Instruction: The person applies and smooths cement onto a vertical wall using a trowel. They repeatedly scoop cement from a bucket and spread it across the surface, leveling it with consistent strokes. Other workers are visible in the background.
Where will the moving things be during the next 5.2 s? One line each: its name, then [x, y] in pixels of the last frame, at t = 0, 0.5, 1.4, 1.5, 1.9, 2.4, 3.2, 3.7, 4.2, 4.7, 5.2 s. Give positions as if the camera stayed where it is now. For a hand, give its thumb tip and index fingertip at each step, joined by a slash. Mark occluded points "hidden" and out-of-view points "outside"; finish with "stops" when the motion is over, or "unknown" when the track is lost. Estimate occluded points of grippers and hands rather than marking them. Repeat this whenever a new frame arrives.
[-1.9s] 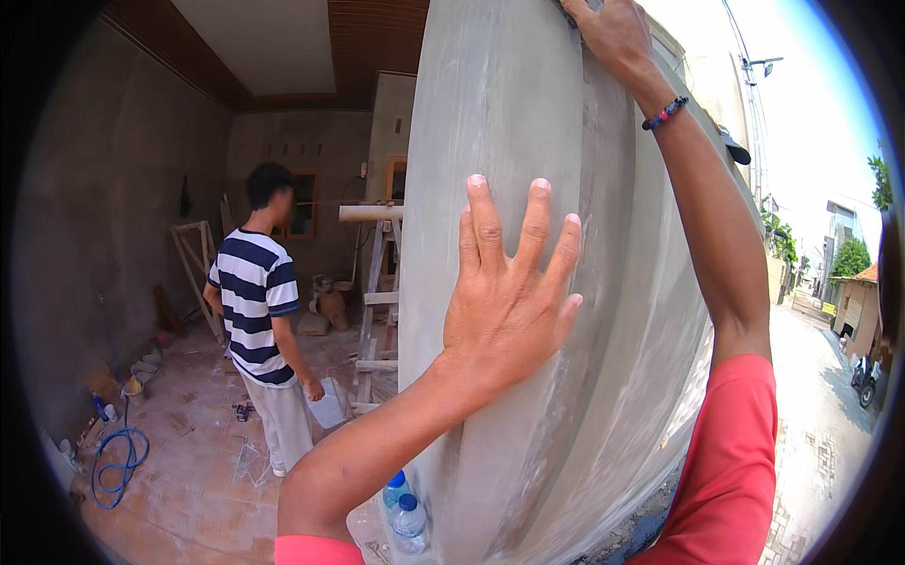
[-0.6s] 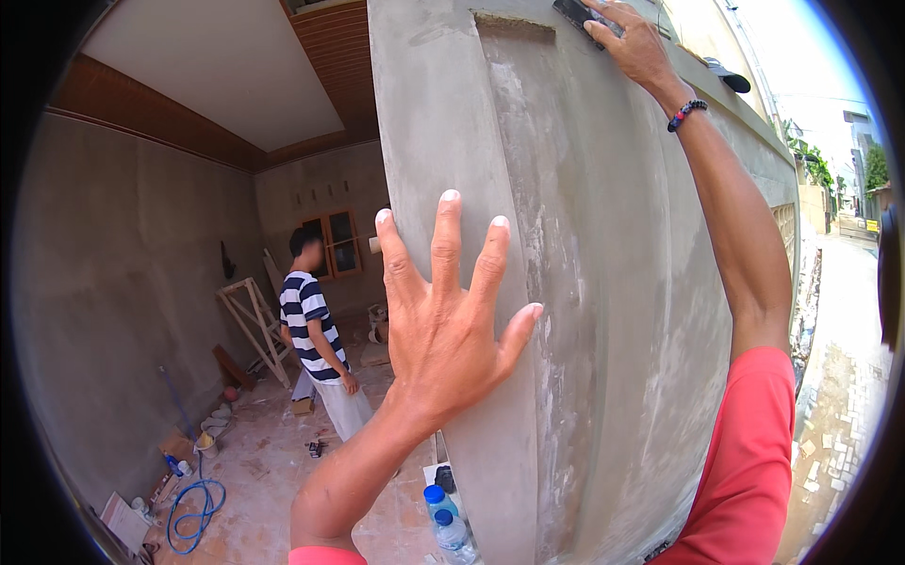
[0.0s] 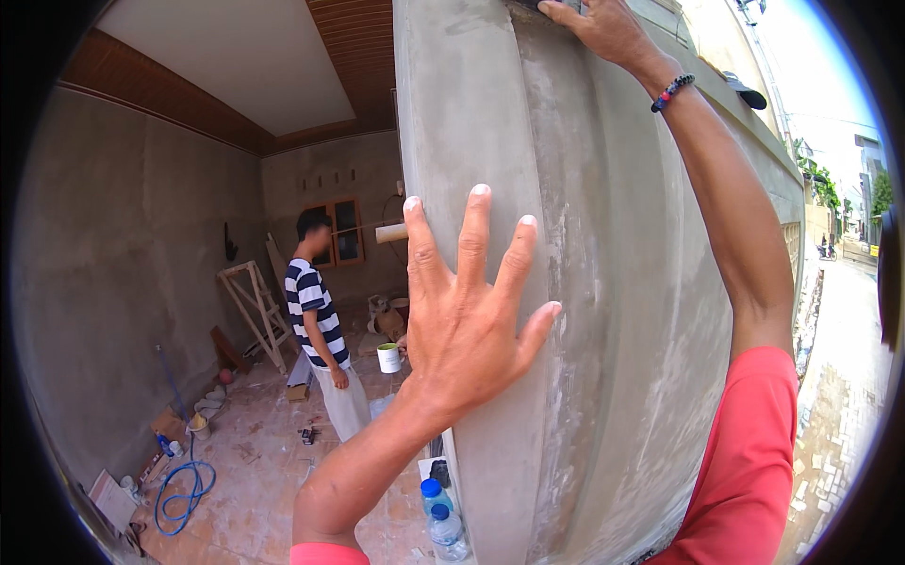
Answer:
small black smoothing block: [549, 4] [585, 6] [565, 15] outside outside [542, 8] outside outside outside outside [581, 3]
left hand: [535, 307]/[527, 227] [554, 306]/[549, 230] [559, 308]/[546, 236] [568, 309]/[555, 235] [562, 304]/[554, 234] [565, 301]/[550, 232] [535, 303]/[521, 232] [516, 308]/[502, 230] [518, 321]/[507, 238] stops
right hand: [553, 5]/outside [588, 19]/outside [574, 26]/outside [587, 4]/outside outside [557, 18]/outside outside outside outside outside [593, 18]/outside

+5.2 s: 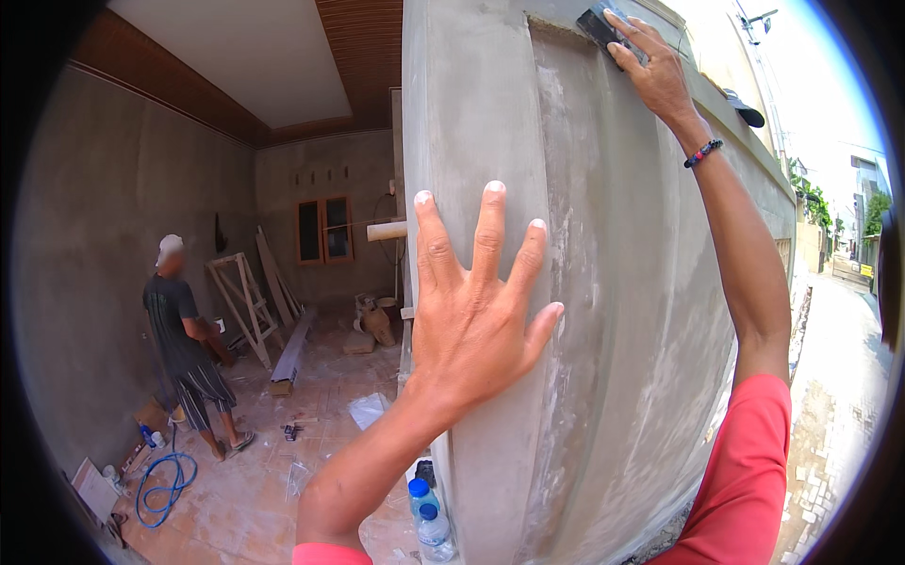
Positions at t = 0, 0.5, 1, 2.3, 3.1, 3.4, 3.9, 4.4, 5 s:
small black smoothing block: [607, 34] [632, 24] [635, 63] [642, 43] [641, 77] [631, 32] [589, 16] [607, 22] [596, 21]
right hand: [615, 49]/[612, 15] [634, 34]/[636, 11] [634, 72]/[638, 41] [640, 28]/[640, 10] [642, 89]/[648, 58] [628, 18]/[627, 0] [580, 13]/outside [608, 31]/[600, 0] [603, 27]/outside

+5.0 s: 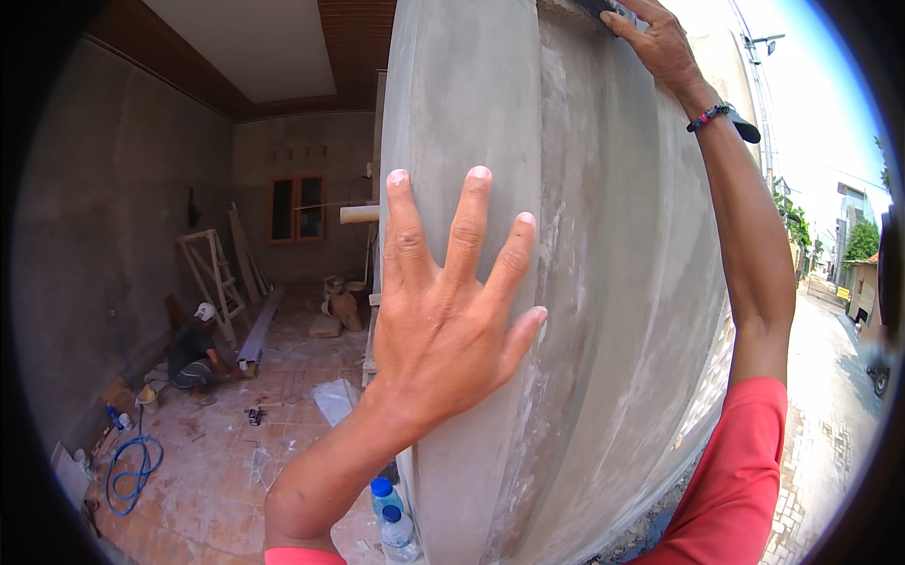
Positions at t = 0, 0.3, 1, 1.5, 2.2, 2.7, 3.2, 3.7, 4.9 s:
small black smoothing block: [602, 8] [597, 10] outside outside [588, 14] [664, 49] [645, 45] [624, 42] [646, 39]
left hand: [516, 315]/[524, 231] [516, 315]/[521, 231] [519, 311]/[522, 229] [501, 310]/[504, 228] [501, 318]/[481, 227] [490, 309]/[498, 222] [507, 306]/[493, 220] [494, 309]/[490, 222] [530, 327]/[539, 234]
right hand: [609, 16]/outside [614, 23]/outside outside outside [601, 29]/outside [658, 45]/[653, 18] [644, 38]/[642, 12] [621, 42]/[625, 18] [643, 38]/[657, 22]

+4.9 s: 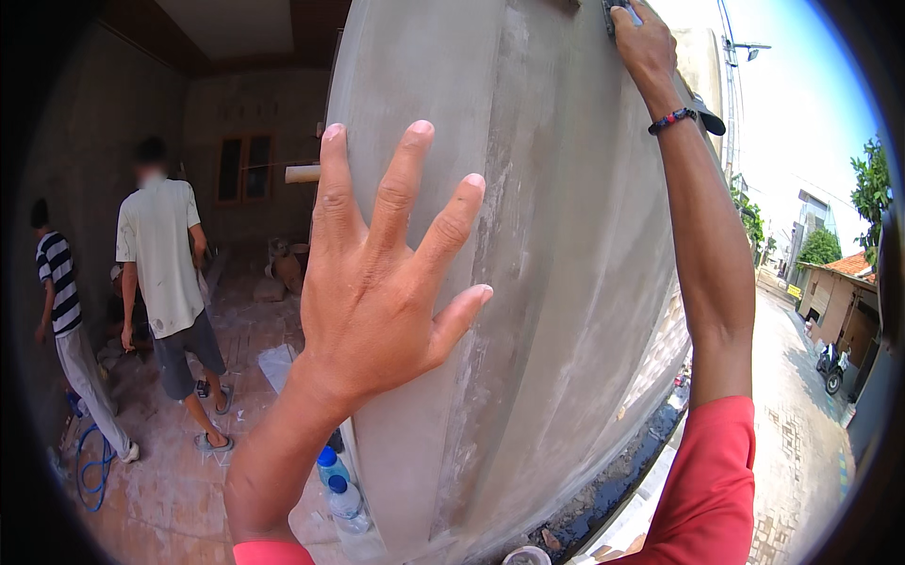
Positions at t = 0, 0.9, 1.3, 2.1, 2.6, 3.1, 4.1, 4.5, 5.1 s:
small black smoothing block: [617, 14] [617, 11] [571, 219] [557, 526] [522, 518] [542, 534] [532, 543] [549, 563] outside
left hand: [462, 288]/[474, 189] [498, 285]/[488, 194] [476, 265]/[452, 180] [401, 253]/[392, 163] [407, 247]/[392, 158] [583, 125]/[590, 49] [616, 113]/[598, 46] [640, 371]/[675, 317] [532, 239]/[548, 148]
right hand: [614, 13]/[632, 0] [616, 21]/[633, 5] [574, 246]/[583, 210] [558, 521]/[564, 509] [527, 527]/[530, 516] [539, 543]/[544, 536] [528, 551]/[532, 542] outside/[542, 556] outside

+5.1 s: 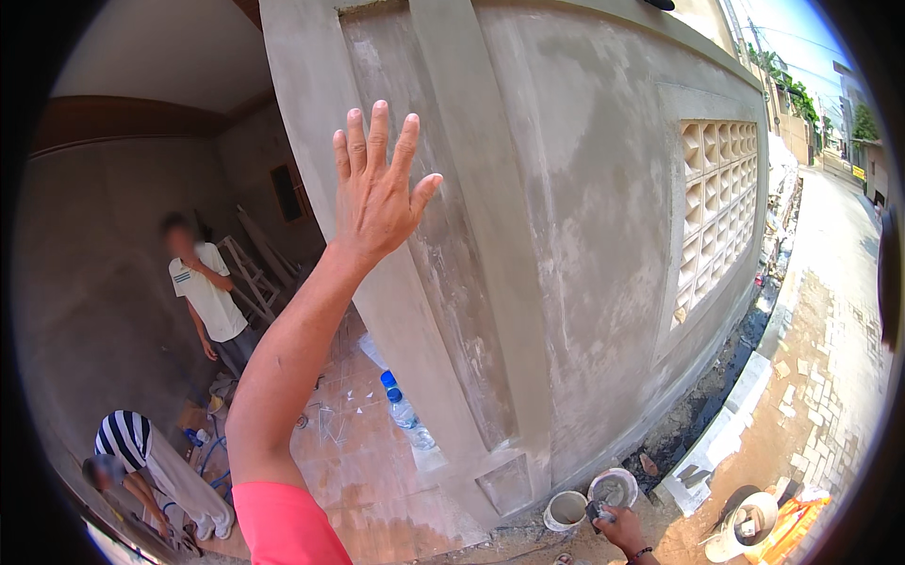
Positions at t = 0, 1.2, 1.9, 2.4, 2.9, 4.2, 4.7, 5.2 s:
small black smoothing block: [600, 514] [587, 537] [562, 516] [613, 518] [708, 430] outside outside outside
right hand: [593, 524]/[604, 510] [586, 534]/[585, 539] [551, 521]/[560, 512] [621, 515]/[618, 516] [705, 428]/[714, 419] outside outside outside

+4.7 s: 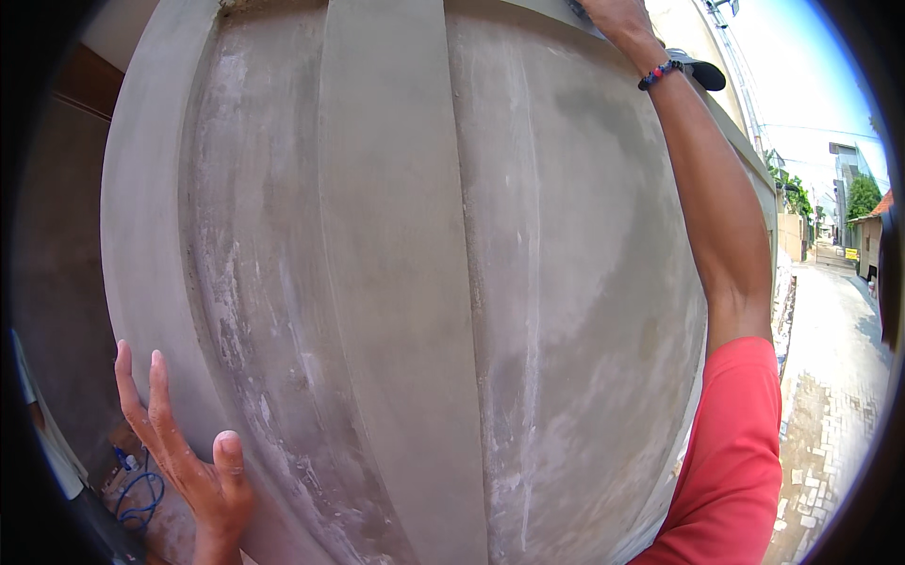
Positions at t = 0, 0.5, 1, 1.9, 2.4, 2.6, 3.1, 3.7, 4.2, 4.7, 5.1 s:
small black smoothing block: [581, 8] outside outside outside outside outside outside outside outside outside outside
left hand: [228, 431]/[156, 354] [234, 424]/[162, 343] [240, 422]/[171, 344] [231, 421]/[161, 333] [244, 432]/[179, 354] [248, 430]/[183, 353] [251, 423]/[182, 349] [253, 426]/[189, 353] [249, 426]/[185, 355] [259, 420]/[193, 351] [259, 414]/[194, 345]
right hand: [583, 7]/outside outside outside outside outside outside outside outside outside outside outside

